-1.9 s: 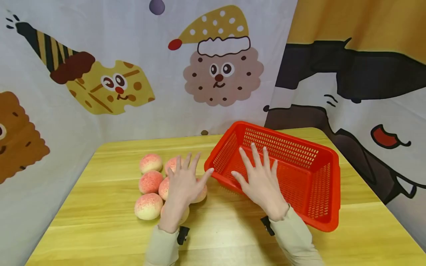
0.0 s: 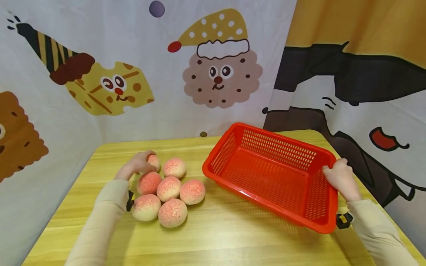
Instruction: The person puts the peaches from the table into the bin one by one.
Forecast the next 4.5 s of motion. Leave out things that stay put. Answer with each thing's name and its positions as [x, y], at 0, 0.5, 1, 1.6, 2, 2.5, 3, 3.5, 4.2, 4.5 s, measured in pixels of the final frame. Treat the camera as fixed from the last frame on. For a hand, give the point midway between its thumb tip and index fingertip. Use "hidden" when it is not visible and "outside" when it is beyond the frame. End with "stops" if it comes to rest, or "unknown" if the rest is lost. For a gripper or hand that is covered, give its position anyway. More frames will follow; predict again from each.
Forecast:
pink and cream peach: [150, 164] [160, 147] [203, 131] [233, 130] [240, 135] [243, 144] [243, 147] stops
left hand: [157, 161] [168, 145] [209, 131] [241, 128] [249, 133] [253, 143] [253, 148] [251, 146] [240, 129] [224, 128]

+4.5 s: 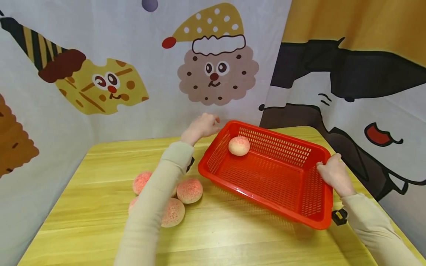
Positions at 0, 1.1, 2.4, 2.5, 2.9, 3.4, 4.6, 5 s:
pink and cream peach: [171, 167] [171, 168] [190, 145] [193, 143] [209, 136] [237, 136] [264, 151] [262, 153]
left hand: [221, 126] [180, 164] [201, 142] [204, 141] [217, 135] [246, 135] [273, 151] [271, 156]

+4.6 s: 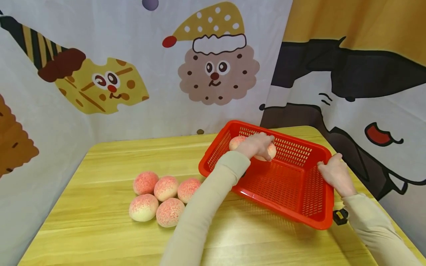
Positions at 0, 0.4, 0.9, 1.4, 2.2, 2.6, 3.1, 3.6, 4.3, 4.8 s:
left hand: [274, 151] [272, 156] [269, 153] [278, 145] [258, 132] [229, 137] [187, 150] [160, 168] [155, 177] [156, 176]

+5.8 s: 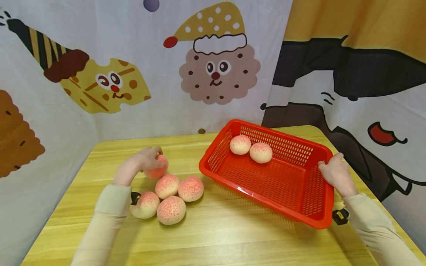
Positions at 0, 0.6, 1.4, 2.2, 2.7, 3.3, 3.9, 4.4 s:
deep pink peach: [156, 167] [174, 154] [223, 143] [274, 152] [289, 156] [288, 162] stops
left hand: [165, 160] [183, 148] [233, 139] [285, 151] [301, 157] [302, 163] [297, 163] [298, 158]

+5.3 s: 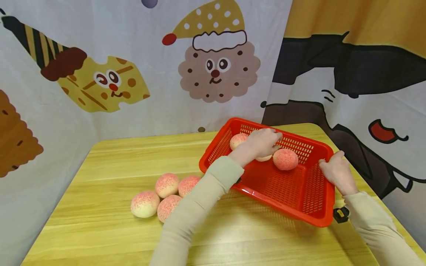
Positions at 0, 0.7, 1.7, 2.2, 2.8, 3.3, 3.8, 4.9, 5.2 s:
pink and cream peach: [168, 185] [168, 185] [168, 185] [168, 184] [166, 178] [173, 163] [203, 148] [229, 159] [230, 161]
left hand: [281, 146] [247, 149] [178, 181] [175, 185] [174, 177] [181, 162] [209, 147] [237, 159] [237, 161]

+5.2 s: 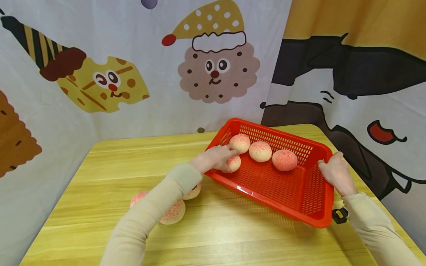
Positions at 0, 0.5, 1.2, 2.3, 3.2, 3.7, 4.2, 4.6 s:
pink and cream peach: [190, 188] [190, 188] [190, 188] [190, 188] [188, 185] [183, 180] [191, 173] [206, 171]
left hand: [237, 162] [238, 161] [232, 157] [196, 173] [196, 187] [191, 181] [199, 176] [213, 173]

